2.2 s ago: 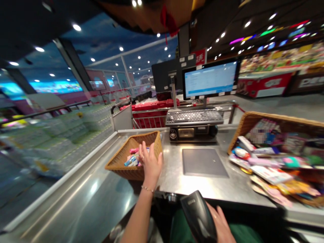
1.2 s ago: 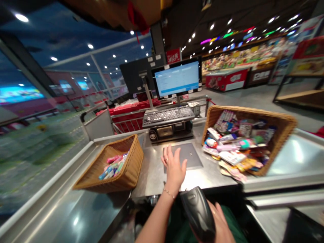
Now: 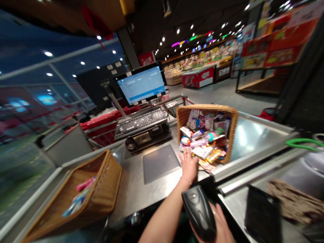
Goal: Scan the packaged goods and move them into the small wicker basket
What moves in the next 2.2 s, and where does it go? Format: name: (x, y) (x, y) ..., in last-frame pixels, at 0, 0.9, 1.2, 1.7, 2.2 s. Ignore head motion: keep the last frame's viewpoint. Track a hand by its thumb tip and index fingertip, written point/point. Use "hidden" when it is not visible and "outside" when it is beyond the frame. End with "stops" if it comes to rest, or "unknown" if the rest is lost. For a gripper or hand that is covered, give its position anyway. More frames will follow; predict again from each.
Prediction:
flat pink and cream packet: (205, 165) (193, 169) (192, 170) (186, 170) (186, 169)
left hand: (198, 163)/(198, 161) (196, 175)/(188, 166) (195, 177)/(189, 170) (180, 167)/(180, 162) (182, 174)/(182, 164)

